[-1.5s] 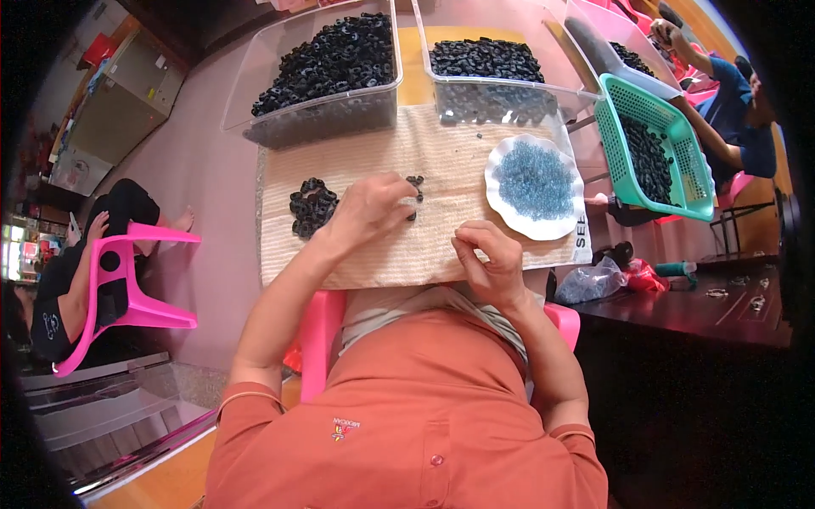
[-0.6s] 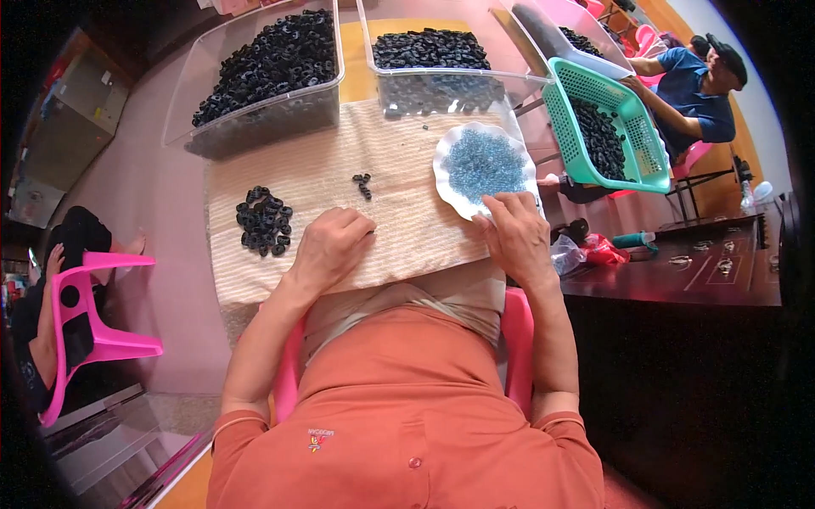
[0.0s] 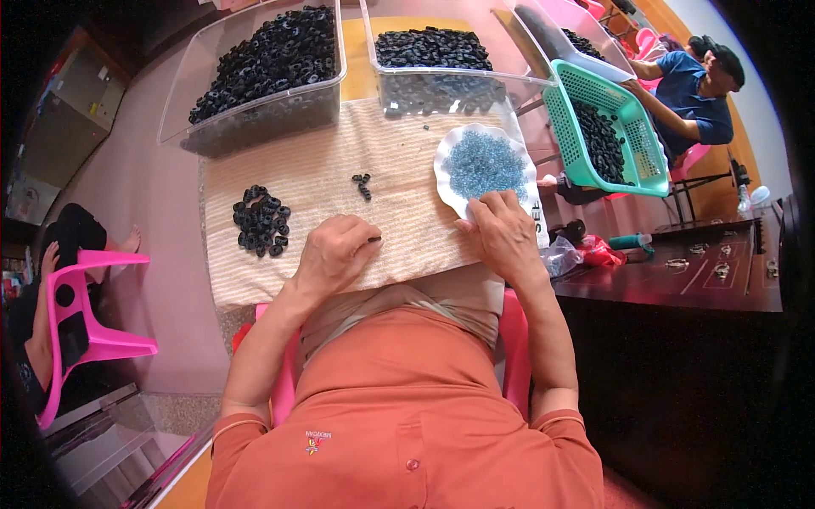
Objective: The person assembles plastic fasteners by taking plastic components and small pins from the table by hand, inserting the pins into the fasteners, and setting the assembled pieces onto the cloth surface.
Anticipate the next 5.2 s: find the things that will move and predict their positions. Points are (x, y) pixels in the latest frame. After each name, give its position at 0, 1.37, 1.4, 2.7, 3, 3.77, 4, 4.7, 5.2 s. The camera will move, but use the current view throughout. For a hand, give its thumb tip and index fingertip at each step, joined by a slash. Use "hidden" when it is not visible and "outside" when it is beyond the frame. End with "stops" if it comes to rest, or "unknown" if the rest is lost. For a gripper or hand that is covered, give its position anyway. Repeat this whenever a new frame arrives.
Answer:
small black plastic fastener piece: (374, 239) (380, 242) (380, 241) (411, 227) (417, 218) (429, 226) (426, 225) (428, 232) (417, 233)
tiny translucent blue pin: hidden hidden hidden hidden (478, 209) (434, 228) (432, 227) hidden hidden
left hand: (376, 244)/(372, 237) (383, 249)/(379, 239) (383, 249)/(379, 239) (411, 235)/(412, 224) (417, 224)/(415, 219) (419, 226)/(419, 217) (416, 226)/(415, 218) (417, 233)/(415, 229) (411, 237)/(411, 231)
right hand: (464, 222)/(477, 214) (468, 231)/(473, 218) (468, 230)/(473, 219) (488, 211)/(487, 202) (482, 211)/(483, 203) (439, 233)/(439, 229) (437, 234)/(437, 230) (429, 241)/(431, 233) (426, 239)/(425, 230)

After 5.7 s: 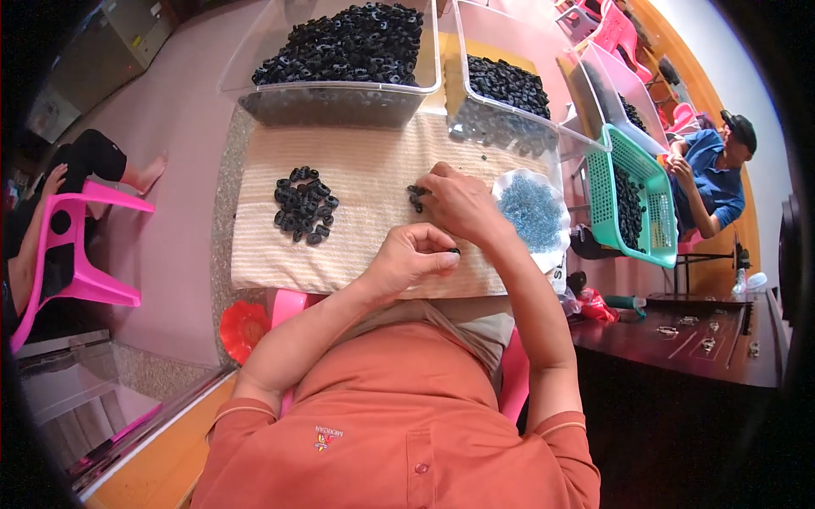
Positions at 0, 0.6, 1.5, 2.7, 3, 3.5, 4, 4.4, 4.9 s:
small black plastic fastener piece: hidden (445, 202) (457, 244) (456, 257) (456, 259) (457, 264) (454, 258) (455, 252) hidden
left hand: (453, 256)/(450, 248) (449, 248)/(446, 239) (450, 256)/(451, 247) (450, 265)/(446, 255) (449, 266)/(443, 260) (450, 268)/(442, 262) (447, 265)/(441, 258) (450, 258)/(444, 248) (450, 260)/(445, 253)
right hand: (433, 195)/(426, 187) (441, 211)/(445, 201) (458, 250)/(459, 244) (459, 264)/(463, 260) (457, 268)/(461, 263) (459, 270)/(463, 264) (456, 265)/(457, 262) (450, 262)/(463, 246) (448, 265)/(453, 253)

